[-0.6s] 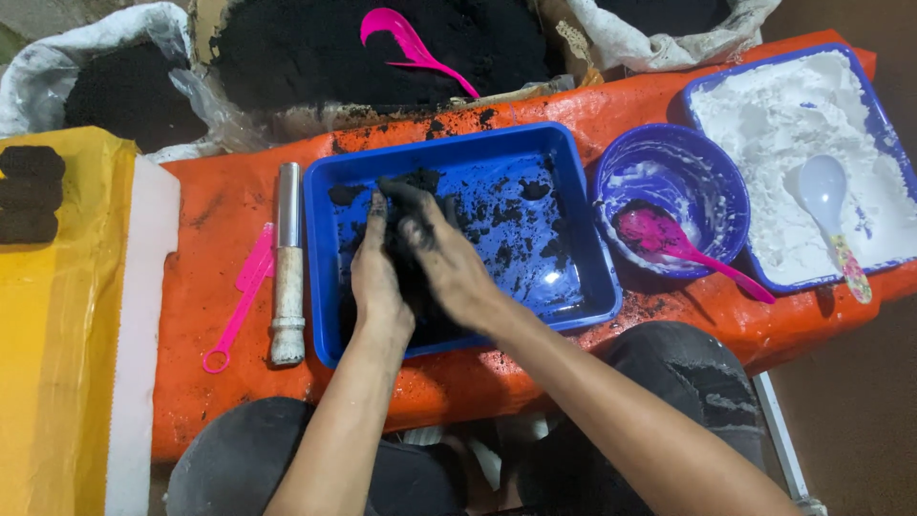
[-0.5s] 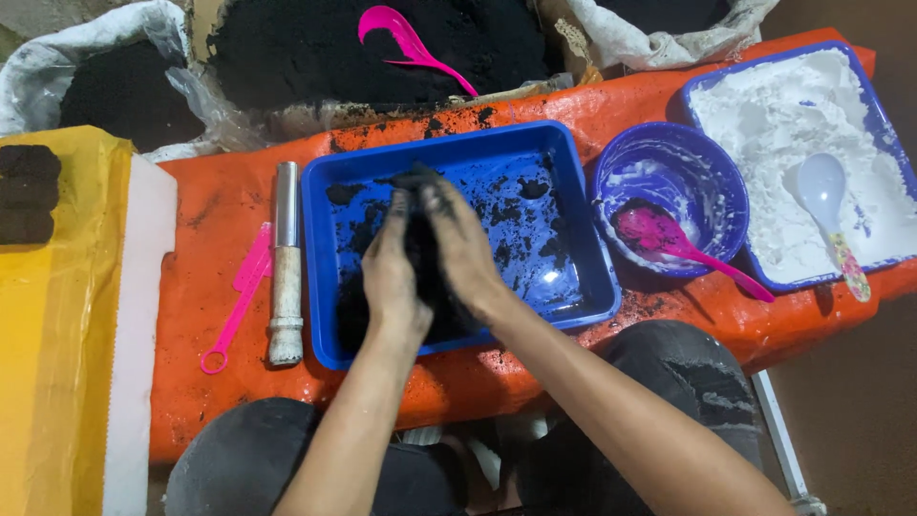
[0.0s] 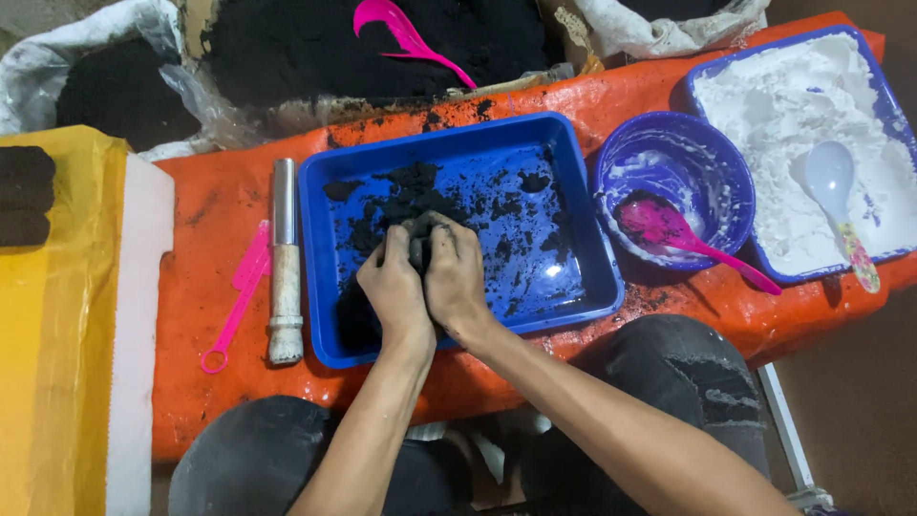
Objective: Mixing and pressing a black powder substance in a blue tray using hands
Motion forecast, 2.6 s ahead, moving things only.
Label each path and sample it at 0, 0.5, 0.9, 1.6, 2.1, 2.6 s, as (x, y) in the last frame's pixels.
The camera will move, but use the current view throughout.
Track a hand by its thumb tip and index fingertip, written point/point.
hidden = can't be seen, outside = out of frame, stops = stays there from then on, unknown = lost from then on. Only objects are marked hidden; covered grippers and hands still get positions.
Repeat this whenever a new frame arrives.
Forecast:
lump of black powder mixture: (420, 254) (400, 257) (401, 253) (407, 235) (409, 248) (411, 233)
left hand: (407, 225)/(421, 241) (366, 224)/(335, 217) (376, 226)/(400, 219) (367, 184)/(413, 199) (387, 198)/(396, 209) (401, 204)/(403, 189)
right hand: (399, 235)/(390, 219) (388, 218)/(377, 205) (376, 219)/(363, 208) (399, 182)/(381, 182) (383, 219)/(370, 203) (406, 175)/(403, 174)

